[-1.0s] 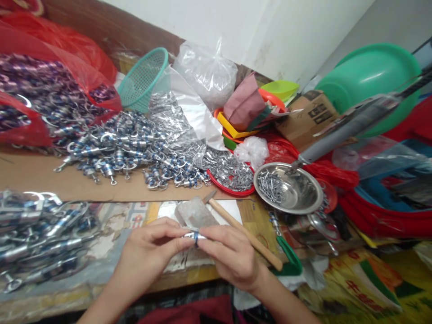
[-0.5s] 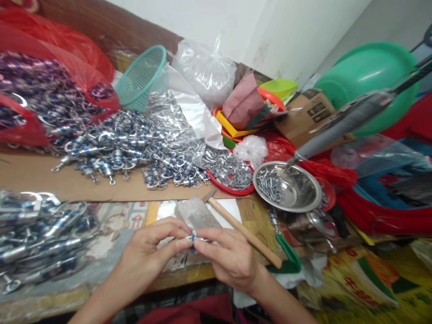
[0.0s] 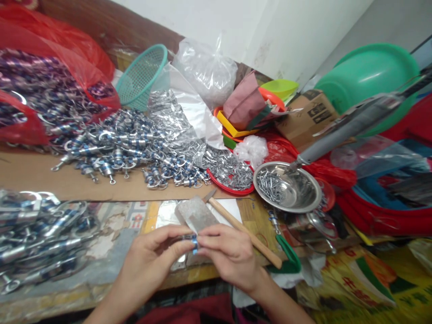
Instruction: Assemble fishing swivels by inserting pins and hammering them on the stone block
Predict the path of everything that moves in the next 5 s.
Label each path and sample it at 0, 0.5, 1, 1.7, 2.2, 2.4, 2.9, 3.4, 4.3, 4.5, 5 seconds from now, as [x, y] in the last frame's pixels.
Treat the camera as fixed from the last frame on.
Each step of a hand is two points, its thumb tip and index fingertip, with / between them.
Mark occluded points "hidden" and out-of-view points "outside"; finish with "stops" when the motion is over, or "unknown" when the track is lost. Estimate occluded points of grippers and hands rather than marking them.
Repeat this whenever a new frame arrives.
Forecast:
wooden-handled hammer: [240, 227] [240, 227] [240, 227] [240, 227] [240, 227] [240, 227] [245, 225] [241, 249] [241, 220] stops
silver swivel with blue bands: [194, 241] [192, 242] [192, 238] [186, 234] [188, 237] [192, 240] [192, 240] [193, 241] [199, 236] stops
left hand: [193, 247]/[194, 237] [192, 235]/[187, 209] [195, 236]/[185, 203] [193, 236]/[186, 204] [194, 237]/[184, 204] [195, 236]/[185, 203] [192, 237]/[183, 203] [194, 236]/[184, 203] [192, 236]/[199, 235] [192, 238]/[199, 236] [193, 239]/[191, 220]
right hand: [202, 248]/[193, 245] [236, 182]/[227, 174] [227, 187]/[222, 187] [191, 243]/[187, 243] [194, 262]/[184, 246] [211, 239]/[197, 230] [239, 229]/[233, 209] [238, 250]/[223, 230] [228, 179]/[229, 175] [235, 177]/[231, 178] [206, 229]/[196, 236]

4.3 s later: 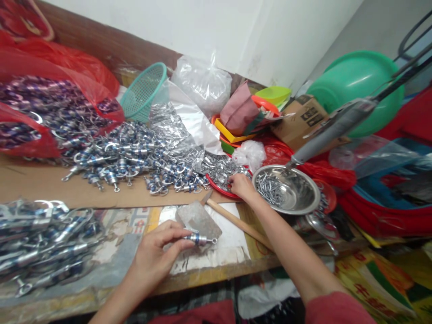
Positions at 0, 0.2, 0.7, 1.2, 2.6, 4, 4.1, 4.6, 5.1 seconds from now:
silver swivel with blue bands: [198, 238] [197, 239] [195, 240] [189, 237] [194, 246] [190, 239] [190, 238] [187, 235] [187, 235]
left hand: [192, 239]/[198, 238] [192, 240]/[198, 239] [192, 242]/[190, 224] [187, 238]/[195, 238] [190, 244]/[193, 246] [191, 238]/[183, 207] stops
right hand: [228, 183]/[229, 180] [234, 182]/[230, 183] [205, 231]/[196, 239] [203, 240]/[188, 236] [203, 254]/[193, 249] [200, 231]/[194, 235] [196, 231]/[191, 237] [192, 247]/[191, 248] [195, 248]/[188, 251]

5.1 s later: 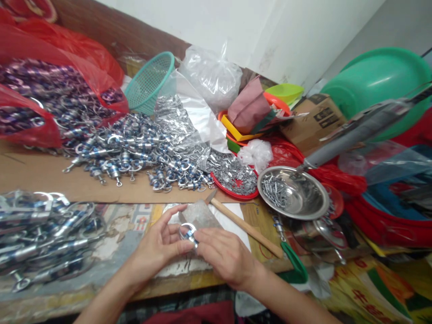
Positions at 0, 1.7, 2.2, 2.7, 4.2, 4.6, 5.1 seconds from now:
wooden-handled hammer: [244, 224] [246, 235] [247, 230] stops
silver swivel with blue bands: hidden hidden hidden [174, 212] [194, 241] [192, 245] [192, 248]
right hand: [200, 252]/[193, 253] [230, 222]/[226, 212] [227, 182]/[226, 178] [237, 178]/[236, 173] [209, 258]/[193, 249] [200, 253]/[192, 245] [238, 188]/[232, 183]

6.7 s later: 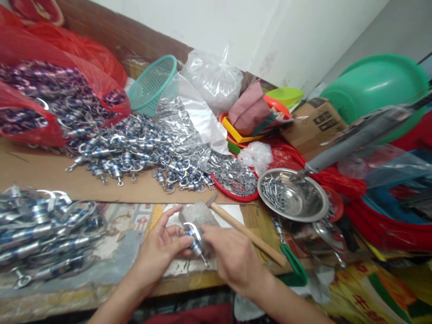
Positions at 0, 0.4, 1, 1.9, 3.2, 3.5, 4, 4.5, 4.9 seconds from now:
wooden-handled hammer: [246, 231] [253, 227] [247, 247] [235, 221] stops
left hand: [197, 234]/[184, 207] [197, 235]/[184, 207] [197, 235]/[183, 206] [196, 238]/[200, 240] [196, 239]/[199, 242] [197, 238]/[199, 245] [198, 239]/[192, 215] [196, 238]/[186, 207] [195, 238]/[185, 206]
right hand: [215, 240]/[203, 232] [245, 229]/[241, 214] [239, 245]/[226, 225] [231, 186]/[231, 180] [211, 255]/[204, 244] [218, 251]/[203, 246] [227, 204]/[220, 199] [236, 184]/[231, 179] [211, 223]/[201, 224]

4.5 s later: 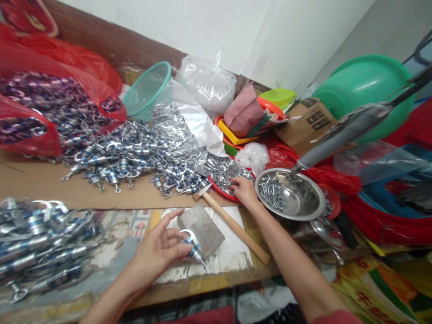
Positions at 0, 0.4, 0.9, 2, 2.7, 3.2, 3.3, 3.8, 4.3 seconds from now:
wooden-handled hammer: [233, 224] [233, 224] [233, 224] [241, 223] [241, 258] [236, 225] stops
left hand: [194, 242]/[184, 211] [193, 243]/[183, 211] [194, 243]/[184, 211] [194, 243]/[184, 211] [195, 243]/[187, 218] [194, 243]/[197, 245] [195, 244]/[199, 245] [194, 247]/[194, 227] [192, 248]/[198, 240]
right hand: [233, 186]/[229, 181] [209, 227]/[199, 227] [201, 248]/[191, 244] [234, 232]/[231, 213] [238, 263]/[231, 238] [233, 186]/[227, 181] [233, 184]/[226, 180] [229, 194]/[226, 195] [206, 248]/[198, 245]

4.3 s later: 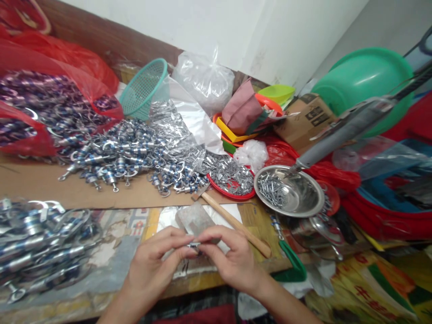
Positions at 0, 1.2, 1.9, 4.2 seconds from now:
left hand: [190, 246]/[196, 238] [195, 247]/[188, 216] [191, 243]/[182, 211] unknown
right hand: [203, 246]/[196, 243] [237, 186]/[229, 176] [197, 242]/[184, 244] [230, 187]/[227, 181]

